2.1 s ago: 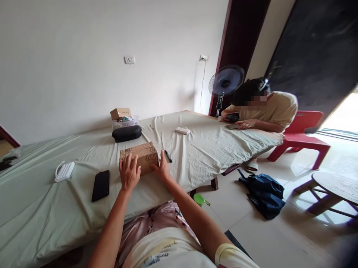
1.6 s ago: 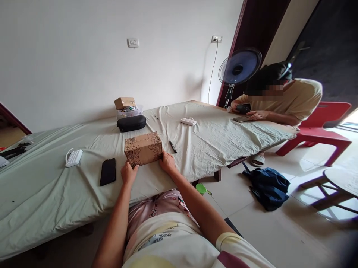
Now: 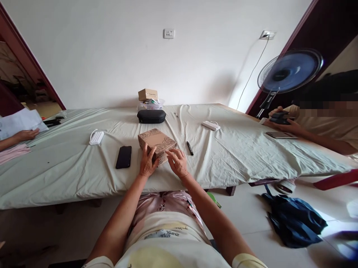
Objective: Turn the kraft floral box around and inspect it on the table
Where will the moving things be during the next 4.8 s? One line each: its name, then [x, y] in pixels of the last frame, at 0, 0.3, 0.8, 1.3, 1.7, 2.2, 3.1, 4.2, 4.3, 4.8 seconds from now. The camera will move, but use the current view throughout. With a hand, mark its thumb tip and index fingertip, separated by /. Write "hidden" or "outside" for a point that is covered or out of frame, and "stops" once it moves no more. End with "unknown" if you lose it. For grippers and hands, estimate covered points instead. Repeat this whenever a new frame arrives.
kraft floral cardboard box: [157, 145] [159, 143] [159, 143] [162, 140] [156, 140] [161, 139] [158, 139] [164, 139] [166, 140] [170, 145]
left hand: [158, 157]/[154, 147] [157, 157]/[156, 148] [153, 154]/[147, 145] [157, 157]/[150, 146] [150, 153]/[142, 142] [159, 151]/[153, 140] [156, 152]/[148, 142] [163, 157]/[151, 143] stops
right hand: [167, 156]/[163, 151] [158, 156]/[153, 151] [174, 148]/[172, 144] [175, 149]/[177, 143] [170, 152]/[170, 152] [168, 154]/[169, 156] [168, 154]/[168, 147] [168, 155]/[166, 146] [173, 153]/[172, 143] [182, 151]/[186, 139]

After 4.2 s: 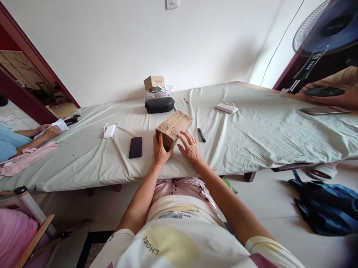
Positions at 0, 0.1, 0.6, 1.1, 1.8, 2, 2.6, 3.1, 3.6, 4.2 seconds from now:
kraft floral cardboard box: [174, 128] [176, 129] [180, 133] [173, 132] [175, 134] [174, 133] [174, 134] [167, 132] [171, 132] [170, 132]
left hand: [174, 146]/[160, 133] [173, 148]/[161, 133] [172, 149]/[161, 133] [159, 140]/[157, 136] [163, 142]/[155, 135] [167, 145]/[162, 134] [168, 146]/[166, 135] [176, 148]/[168, 136] [172, 146]/[169, 137] [165, 144]/[163, 135]
right hand: [179, 144]/[176, 135] [184, 141]/[182, 132] [193, 138]/[198, 126] unknown

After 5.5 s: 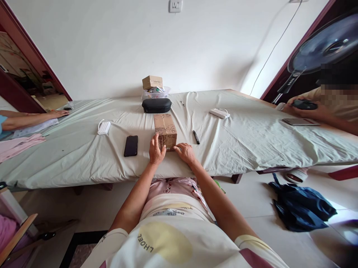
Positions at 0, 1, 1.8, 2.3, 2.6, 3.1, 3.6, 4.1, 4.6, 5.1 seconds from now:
kraft floral cardboard box: [165, 131] [167, 131] [173, 130] [178, 132] [176, 136] [170, 134] stops
left hand: [164, 145]/[157, 134] [166, 145]/[158, 134] [169, 148]/[156, 133] [167, 150]/[159, 133] [164, 148]/[157, 133] [154, 139]/[152, 138] [157, 140]/[154, 136] [163, 146]/[159, 135] stops
right hand: [173, 146]/[174, 146] [172, 150]/[173, 139] [171, 150]/[171, 140] [190, 143]/[197, 131] [191, 142]/[195, 133] [187, 142]/[190, 136] [190, 141]/[191, 137] [187, 144]/[191, 134] [180, 146]/[181, 136] [165, 147]/[161, 137]

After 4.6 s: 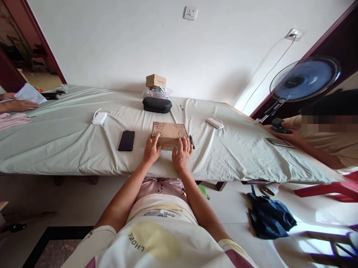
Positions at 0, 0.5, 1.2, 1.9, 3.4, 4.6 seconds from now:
left hand: [159, 146]/[158, 134] [159, 146]/[160, 135] [156, 145]/[157, 133] [156, 145]/[155, 133] [154, 140]/[156, 134] [153, 143]/[157, 134]
right hand: [176, 148]/[178, 138] [162, 147]/[160, 137] [181, 148]/[182, 137] stops

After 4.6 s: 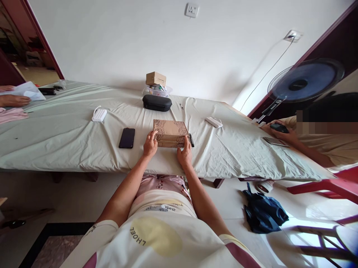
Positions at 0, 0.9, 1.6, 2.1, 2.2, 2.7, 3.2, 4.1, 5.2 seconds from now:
black marker pen: [191, 140] [191, 140] [191, 140] [190, 137] [191, 137] [191, 139] [198, 141] [161, 146] [189, 140]
right hand: [180, 148]/[185, 136] [180, 149]/[185, 136] [180, 147]/[186, 136] [189, 140]/[189, 136] [188, 141]/[187, 140] [191, 144]/[190, 140] [198, 144]/[198, 142] [163, 149]/[158, 146] [187, 142]/[185, 139]

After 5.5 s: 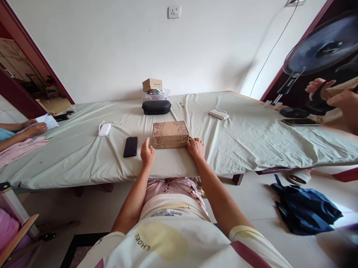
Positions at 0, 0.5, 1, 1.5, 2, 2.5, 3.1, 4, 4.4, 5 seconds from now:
black smartphone: [131, 147] [131, 144] [131, 147] [134, 148] [138, 144] [159, 148] [156, 148] [135, 150] stops
left hand: [150, 147]/[148, 137] [137, 150]/[124, 149] [135, 154]/[124, 152] [129, 152]/[127, 155] [138, 154]/[135, 154] [155, 159]/[155, 155] [151, 159]/[152, 155] [127, 154]/[128, 155] [154, 136]/[148, 128] [172, 143]/[176, 134]
right hand: [189, 142]/[187, 140] [193, 141]/[192, 136] [202, 139]/[202, 134] [196, 144]/[193, 140] [185, 150]/[183, 148] [164, 166]/[162, 158] [165, 164]/[164, 157] [183, 137]/[183, 131] [184, 138]/[184, 132] [178, 138]/[184, 135]

